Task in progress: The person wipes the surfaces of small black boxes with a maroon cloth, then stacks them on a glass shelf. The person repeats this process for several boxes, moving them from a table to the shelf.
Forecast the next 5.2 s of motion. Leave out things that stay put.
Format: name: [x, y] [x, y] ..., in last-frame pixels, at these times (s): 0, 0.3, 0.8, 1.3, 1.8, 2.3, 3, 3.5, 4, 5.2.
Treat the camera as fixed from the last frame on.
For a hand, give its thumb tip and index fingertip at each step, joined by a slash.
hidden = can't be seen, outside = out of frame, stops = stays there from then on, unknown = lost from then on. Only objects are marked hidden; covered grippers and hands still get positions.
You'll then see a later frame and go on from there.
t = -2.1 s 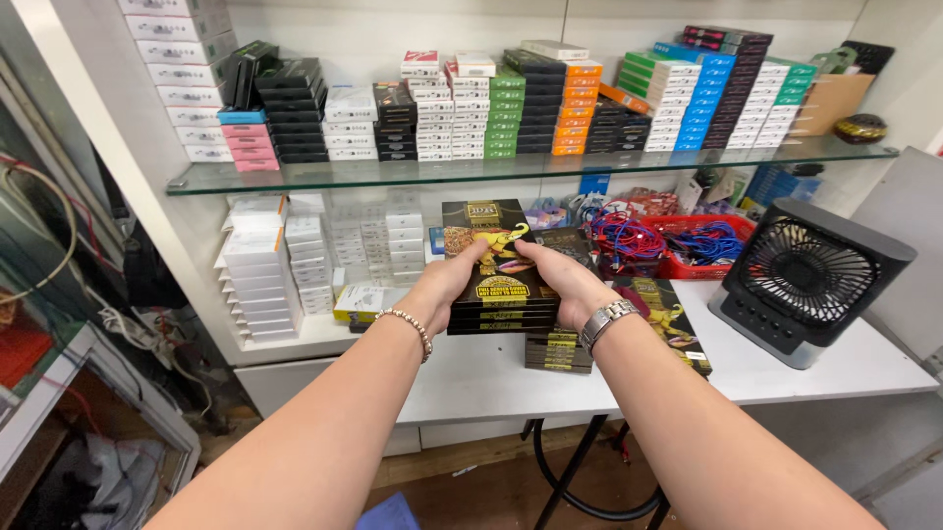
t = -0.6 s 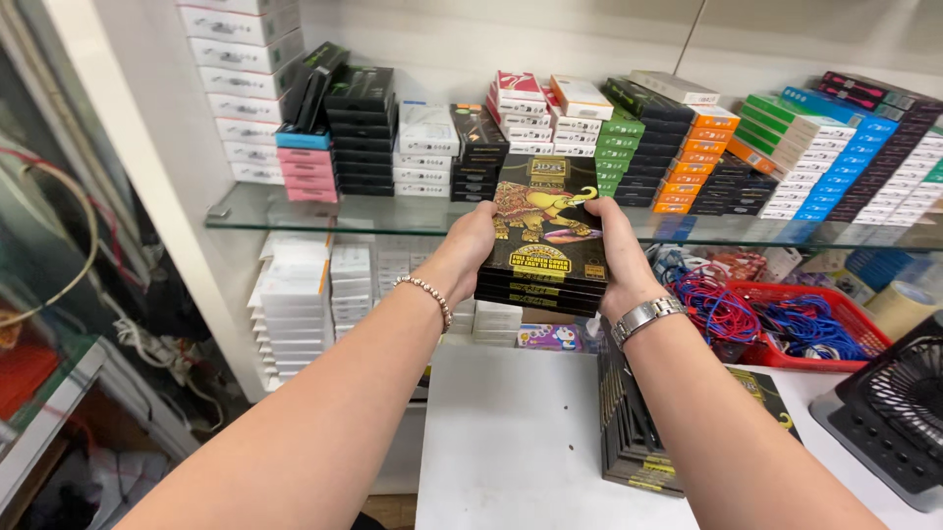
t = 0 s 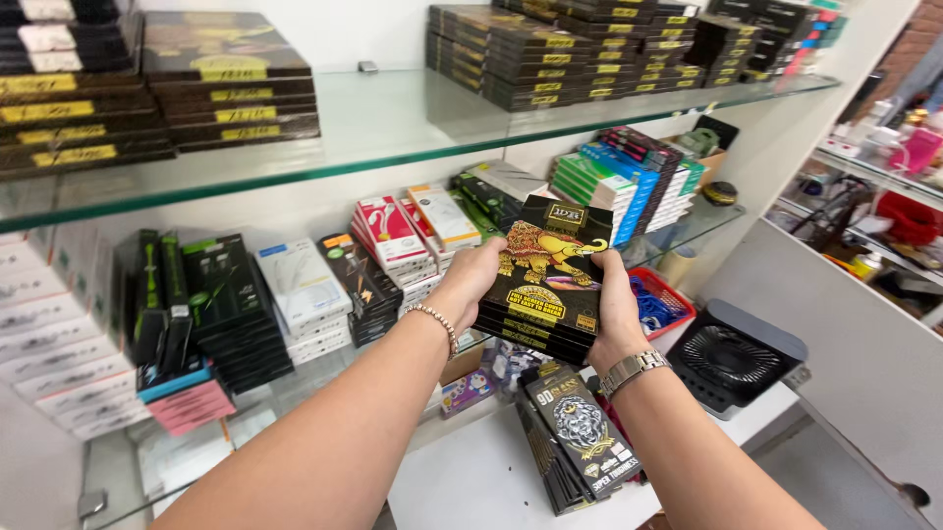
stack of black boxes with gold elephant print: [548, 275] [617, 201] [545, 79] [502, 65] [420, 13] outside outside outside [191, 0] outside
left hand: [500, 240]/[511, 260] [556, 166]/[559, 193] [473, 39]/[471, 76] [417, 10]/[418, 44] outside/[336, 18] outside [254, 65]/outside [282, 112]/outside [69, 1]/outside outside
right hand: [593, 248]/[562, 258] [675, 172]/[634, 181] [606, 45]/[570, 59] [559, 48]/[542, 78] outside/[459, 23] outside outside outside/[240, 3] outside/[258, 1] [1, 133]/outside

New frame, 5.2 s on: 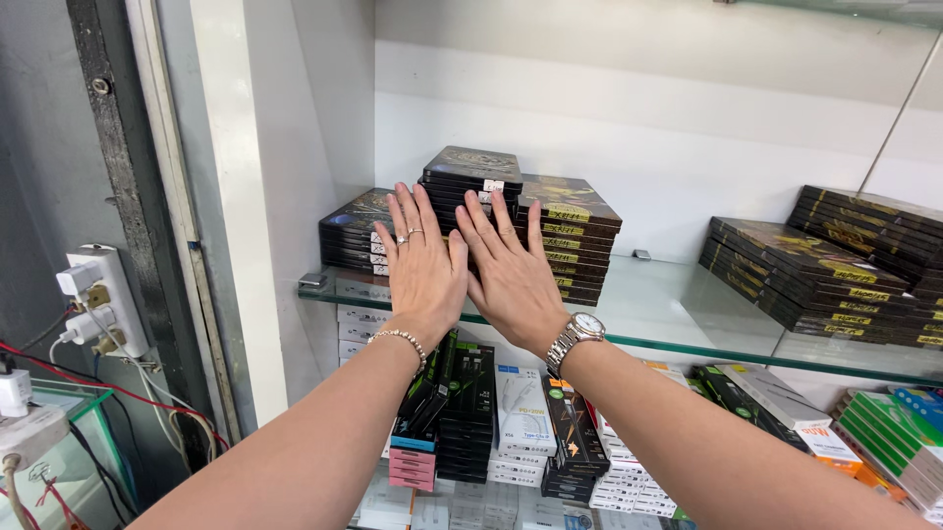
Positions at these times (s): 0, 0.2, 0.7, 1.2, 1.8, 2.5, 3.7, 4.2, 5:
left hand: [455, 234]/[414, 185] [459, 242]/[416, 193] [422, 169]/[406, 166] [425, 158]/[415, 153] [528, 252]/[503, 202] [785, 471]/[795, 511] outside outside outside
right hand: [461, 271]/[464, 209] [468, 274]/[471, 220] [482, 235]/[519, 183] [472, 225]/[502, 166] [621, 237]/[643, 235] [819, 469]/[787, 466] outside outside outside

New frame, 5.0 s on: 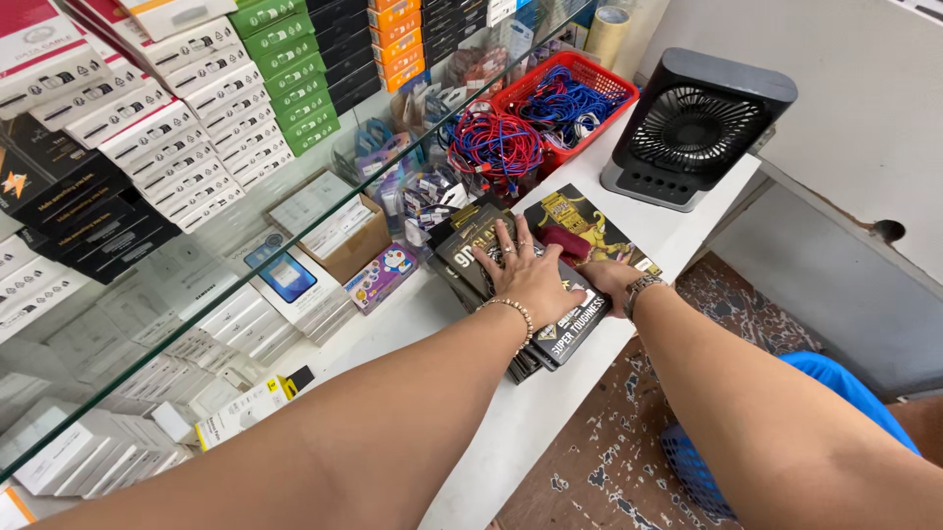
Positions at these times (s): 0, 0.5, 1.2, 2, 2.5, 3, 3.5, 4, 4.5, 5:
maroon cloth: [564, 246] [584, 231] [602, 110] hidden outside outside outside hidden outside outside
left hand: [581, 303]/[557, 252] [576, 305]/[556, 258] [586, 228]/[513, 179] unknown
right hand: [578, 273]/[569, 283] [609, 196]/[600, 202] outside unknown

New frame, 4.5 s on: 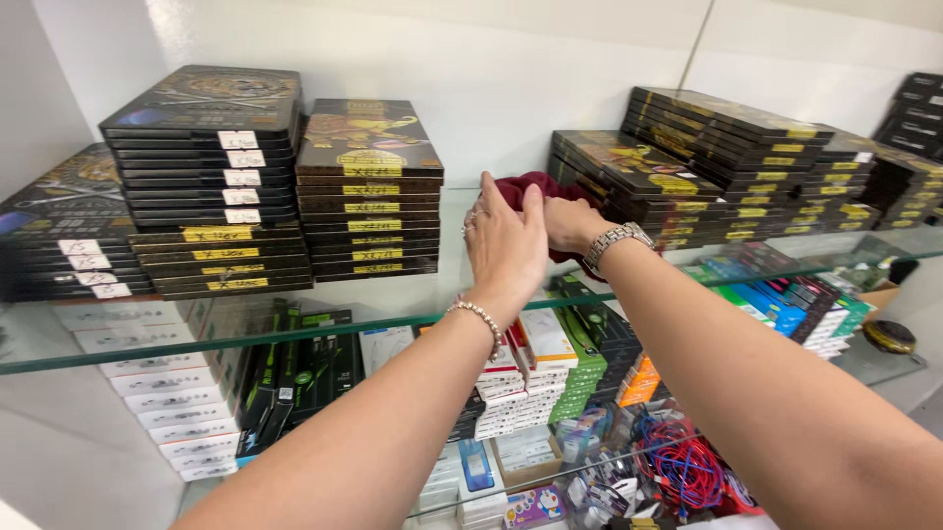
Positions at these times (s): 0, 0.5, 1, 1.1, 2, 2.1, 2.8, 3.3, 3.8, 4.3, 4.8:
maroon cloth: [538, 194] [483, 198] [528, 192] [534, 199] [680, 272] [627, 269] [508, 188] [563, 314] [594, 320] [472, 185] [561, 310]
left hand: [536, 189]/[480, 172] [530, 194]/[478, 169] [534, 199]/[483, 182] [536, 201]/[487, 186] [619, 207]/[582, 196] [587, 187]/[551, 179] [525, 187]/[478, 171] [536, 191]/[511, 179] [538, 249]/[539, 240] [444, 241]/[437, 251] [485, 236]/[487, 232]
right hand: [521, 221]/[541, 221] [483, 232]/[479, 209] [513, 226]/[531, 224] [525, 229]/[540, 223] [665, 272]/[686, 269] [614, 278]/[647, 286] [500, 221]/[523, 218] [516, 262]/[520, 237] [541, 258]/[556, 257] [441, 215]/[443, 212] [491, 255]/[499, 248]

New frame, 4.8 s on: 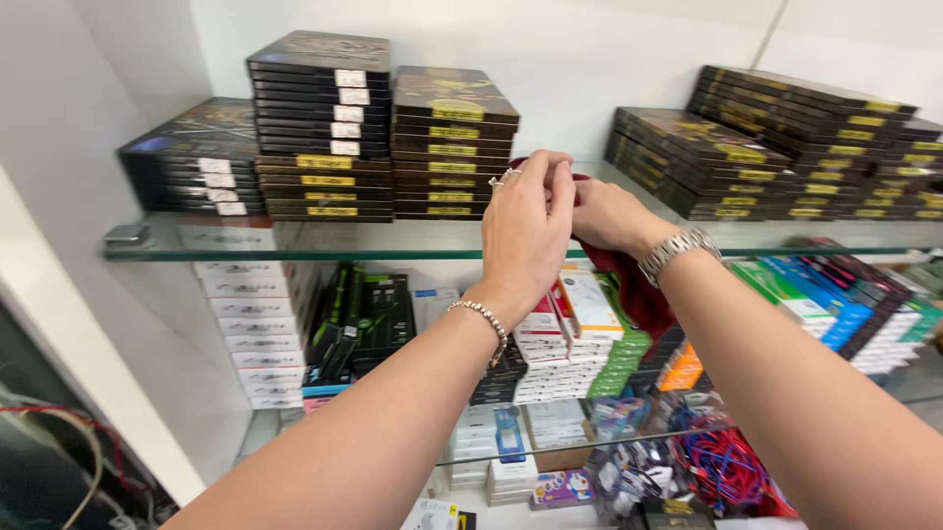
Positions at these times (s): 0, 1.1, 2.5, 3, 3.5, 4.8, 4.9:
maroon cloth: [619, 268] [644, 276] [357, 241] [605, 263] [573, 170] [717, 483] [719, 483]
left hand: [565, 170]/[563, 171] [625, 185]/[627, 191] [316, 209]/[323, 205] [581, 168]/[557, 131] [609, 184]/[570, 144] [740, 411]/[743, 430] [723, 424]/[709, 427]
right hand: [554, 212]/[560, 210] [632, 275]/[653, 236] [347, 285]/[342, 234] [565, 211]/[577, 207] [555, 160]/[540, 148] [729, 437]/[706, 422] [746, 448]/[748, 440]

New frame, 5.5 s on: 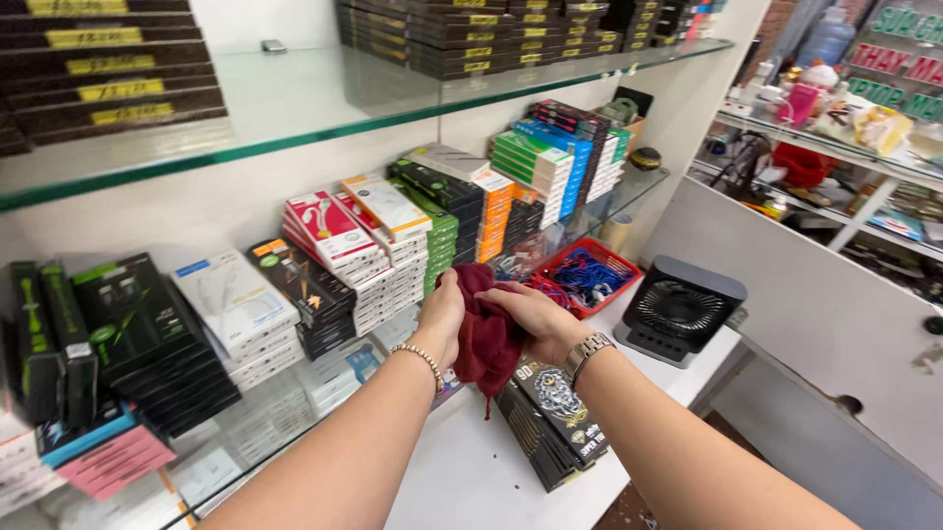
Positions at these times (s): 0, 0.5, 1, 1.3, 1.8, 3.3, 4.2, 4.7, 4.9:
maroon cloth: [483, 327] [450, 353] [540, 351] [618, 330] [664, 346] [683, 344] [679, 313] [694, 332] [708, 319]
single black box with gold elephant print: [603, 380] [603, 380] [603, 380] [603, 380] [603, 380] [612, 345] [664, 383] [669, 373] [668, 373]
left hand: [446, 270]/[449, 289] [407, 323]/[429, 326] [493, 362]/[483, 365] [545, 377]/[527, 379] [633, 359]/[599, 353] [628, 326]/[636, 330] [698, 362]/[680, 349] [707, 372]/[693, 350] [709, 374]/[694, 352]
right hand: [483, 293]/[476, 289] [460, 309]/[443, 320] [556, 315]/[534, 319] [642, 300]/[615, 301] [684, 320]/[661, 319] [687, 356]/[665, 326] [676, 301]/[660, 284] [688, 307]/[671, 310] [717, 293]/[694, 299]

